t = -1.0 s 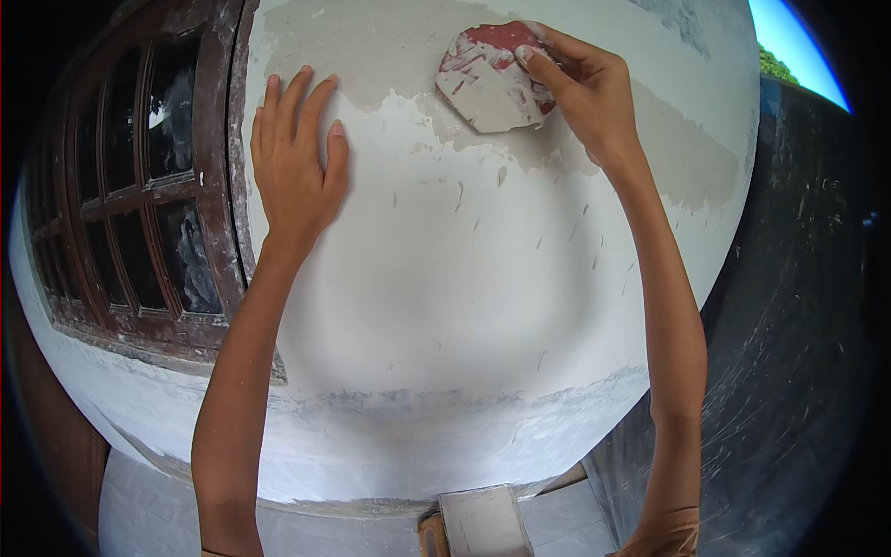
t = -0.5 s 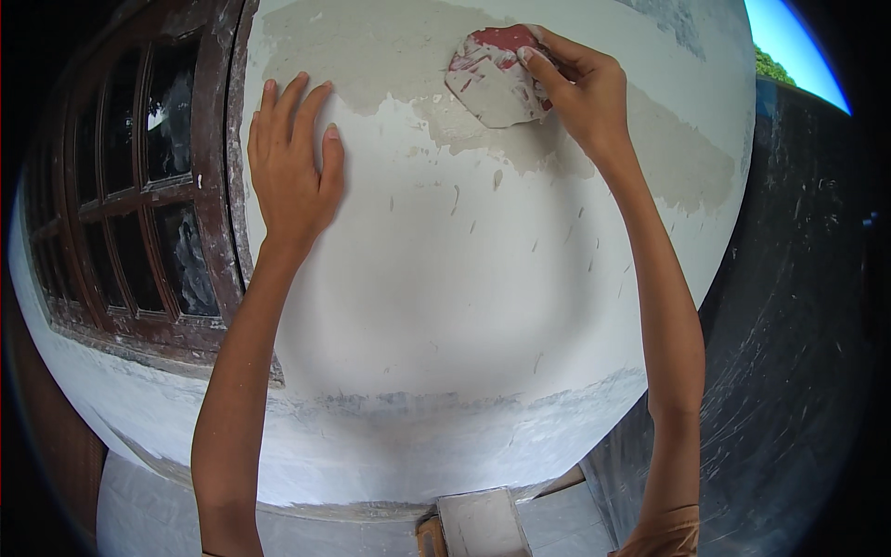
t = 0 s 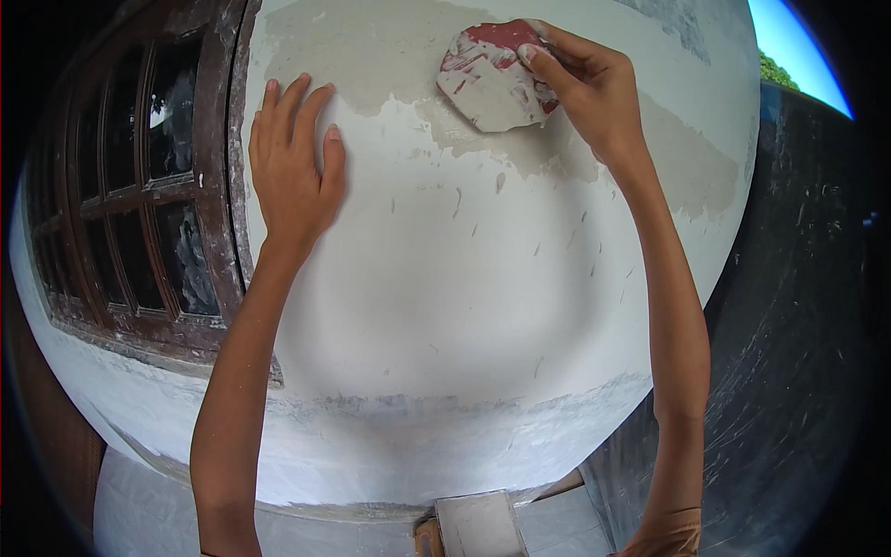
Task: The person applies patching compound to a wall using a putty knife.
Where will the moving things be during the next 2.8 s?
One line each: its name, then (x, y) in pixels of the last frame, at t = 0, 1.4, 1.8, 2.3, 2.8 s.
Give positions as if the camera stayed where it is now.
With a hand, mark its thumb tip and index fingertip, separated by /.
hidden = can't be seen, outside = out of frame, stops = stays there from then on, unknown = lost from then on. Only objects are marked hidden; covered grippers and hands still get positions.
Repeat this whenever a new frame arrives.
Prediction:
red putty scraper coated in compound: (497, 75) (520, 106) (535, 109) (583, 106) (545, 110)
right hand: (525, 57)/(527, 32) (565, 94)/(575, 74) (570, 102)/(582, 88) (610, 105)/(622, 95) (588, 106)/(602, 93)

